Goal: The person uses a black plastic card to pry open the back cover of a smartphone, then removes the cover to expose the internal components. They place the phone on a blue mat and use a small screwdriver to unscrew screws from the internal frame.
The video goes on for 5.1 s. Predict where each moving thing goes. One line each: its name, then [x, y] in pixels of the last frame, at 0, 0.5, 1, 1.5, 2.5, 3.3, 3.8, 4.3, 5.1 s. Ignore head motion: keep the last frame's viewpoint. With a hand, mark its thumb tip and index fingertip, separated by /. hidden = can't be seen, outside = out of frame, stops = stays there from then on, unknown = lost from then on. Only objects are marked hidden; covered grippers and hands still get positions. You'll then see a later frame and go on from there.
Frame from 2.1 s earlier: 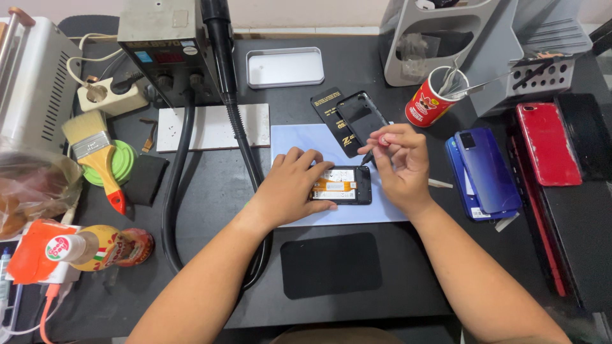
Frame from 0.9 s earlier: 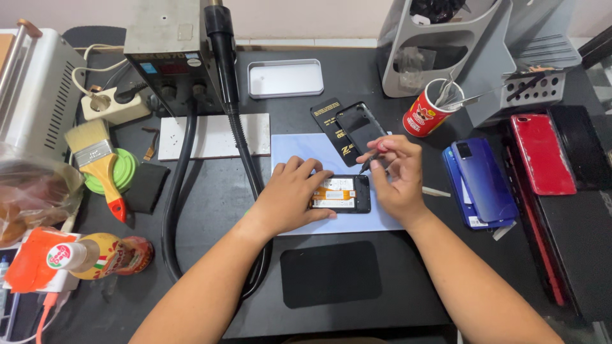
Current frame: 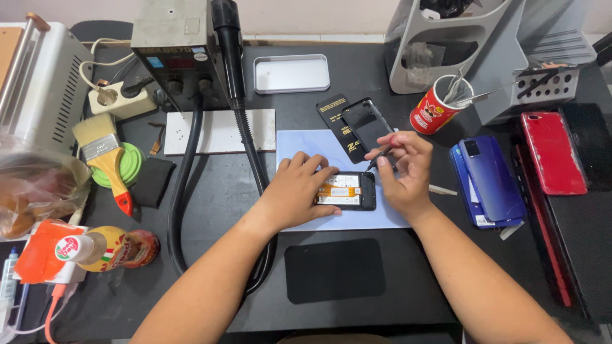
small black screwdriver with red cap: [379, 157] [378, 155] [377, 155] [377, 151] [390, 144] [385, 174] [389, 173] [384, 169] [377, 178]
left hand: [337, 217]/[336, 172] [338, 217]/[336, 171] [339, 218]/[337, 173] [334, 216]/[333, 173] [348, 193]/[345, 175] [341, 192]/[338, 171] [341, 192]/[338, 171] [341, 192]/[338, 171] [344, 188]/[346, 183]
right hand: [378, 159]/[398, 138] [371, 162]/[395, 142] [375, 160]/[394, 135] [373, 161]/[390, 133] [379, 150]/[413, 119] [385, 182]/[388, 171] [377, 180]/[375, 169] [379, 172]/[376, 166] [367, 179]/[363, 176]

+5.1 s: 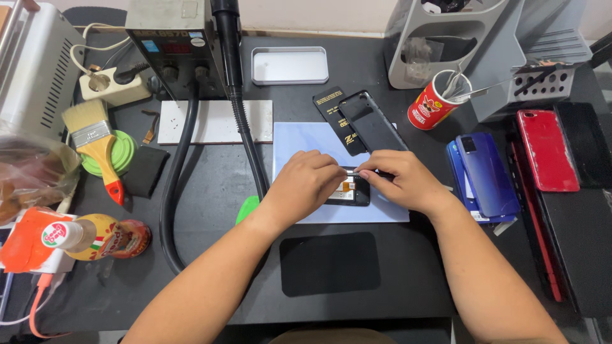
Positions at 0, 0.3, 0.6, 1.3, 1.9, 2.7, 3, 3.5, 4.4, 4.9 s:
small black screwdriver with red cap: [374, 173] [370, 172] [368, 171] [381, 142] [386, 146] [384, 147] [384, 147] [384, 148] [380, 148] [377, 149]
left hand: [340, 182]/[342, 177] [340, 182]/[341, 177] [339, 178]/[338, 174] [343, 210]/[343, 170] stops
right hand: [363, 174]/[359, 171] [363, 174]/[360, 169] [364, 179]/[363, 163] [374, 151]/[402, 119] [378, 148]/[403, 124] [373, 152]/[395, 129] [374, 153]/[396, 132] [375, 154]/[396, 134] [373, 154]/[391, 133] [370, 157]/[380, 136]

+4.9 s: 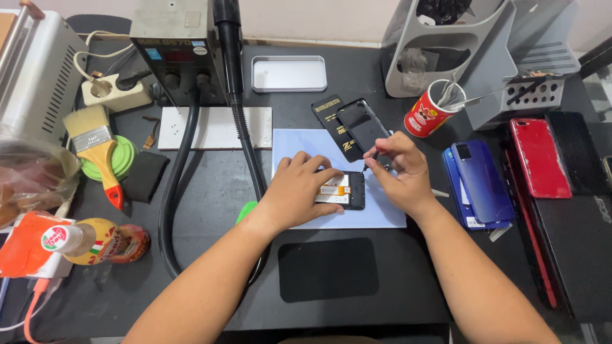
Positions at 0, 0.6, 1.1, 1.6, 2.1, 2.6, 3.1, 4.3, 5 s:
right hand: [367, 163]/[377, 143] [371, 160]/[384, 137] [372, 163]/[389, 140] [375, 161]/[386, 141] [382, 159]/[392, 143] [376, 163]/[387, 140] [374, 166]/[387, 143] [377, 160]/[390, 135] [368, 163]/[383, 139]

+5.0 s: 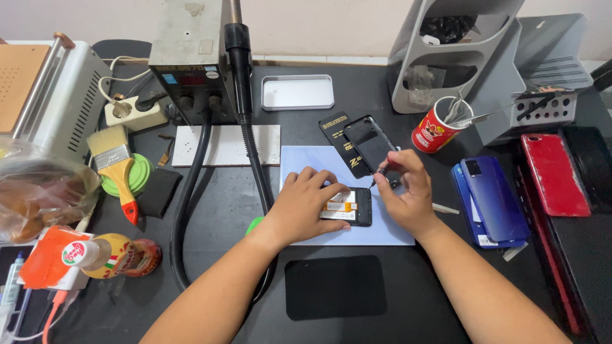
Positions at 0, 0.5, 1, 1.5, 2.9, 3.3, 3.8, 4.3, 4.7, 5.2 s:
small black screwdriver with red cap: [383, 169] [382, 169] [383, 168] [383, 166] [390, 190] [388, 187] [381, 187] [368, 185] [365, 192] [367, 192]
left hand: [346, 231]/[346, 193] [346, 230]/[346, 193] [348, 229]/[347, 194] [347, 229]/[347, 193] [338, 226]/[332, 191] [337, 226]/[331, 190] [337, 225]/[333, 188] [339, 226]/[330, 182] [348, 205]/[338, 198] [345, 197]/[342, 194]
right hand: [376, 178]/[391, 154] [378, 178]/[391, 152] [371, 180]/[396, 145] [371, 180]/[396, 139] [383, 195]/[381, 184] [383, 190]/[379, 178] [362, 195]/[363, 179] [362, 187]/[364, 180] [351, 196]/[352, 189] [352, 194]/[350, 188]

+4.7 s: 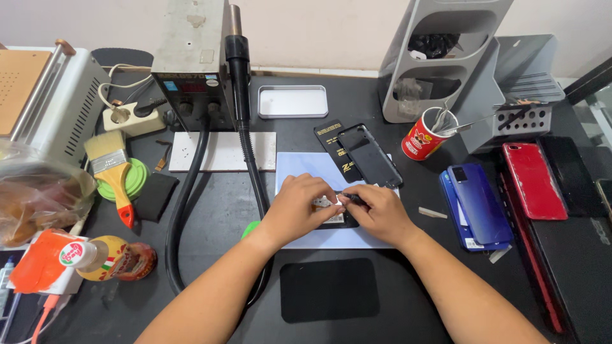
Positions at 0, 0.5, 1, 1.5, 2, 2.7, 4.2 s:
left hand: [341, 211]/[331, 204] [339, 203]/[336, 200] [333, 195]/[327, 193] [333, 200]/[331, 195] [334, 203]/[334, 195] [329, 194]/[329, 191] [334, 233]/[331, 193]
right hand: [344, 202]/[345, 195] [345, 200]/[343, 194] [354, 194]/[357, 184] [347, 203]/[345, 193] [348, 203]/[347, 193] [358, 194]/[371, 175] [356, 197]/[374, 176]

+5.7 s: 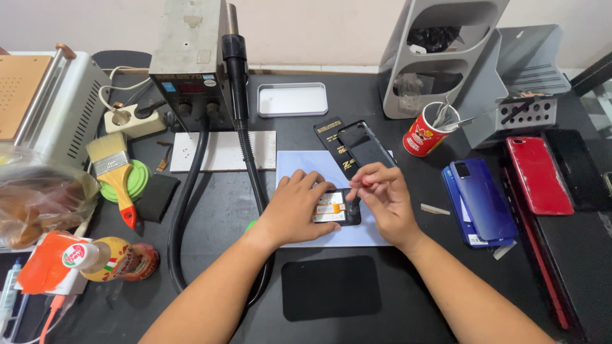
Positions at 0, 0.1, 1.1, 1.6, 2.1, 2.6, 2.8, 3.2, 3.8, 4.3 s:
small black screwdriver with red cap: [360, 189] [360, 189] [361, 191] [361, 190] [358, 187] [364, 179] [368, 176] [378, 183] [373, 208] [368, 211]
left hand: [334, 231]/[331, 190] [335, 230]/[331, 190] [335, 230]/[332, 190] [333, 229]/[330, 190] [332, 229]/[331, 189] [331, 230]/[332, 192] [337, 226]/[340, 205] [339, 201]/[335, 199] [337, 229]/[332, 190] [337, 229]/[333, 190]
right hand: [360, 195]/[368, 181] [361, 194]/[368, 182] [364, 193]/[371, 180] [361, 194]/[369, 174] [352, 198]/[366, 168] [360, 188]/[380, 153] [362, 187]/[384, 155] [370, 188]/[382, 179] [370, 215]/[367, 205] [365, 218]/[363, 207]

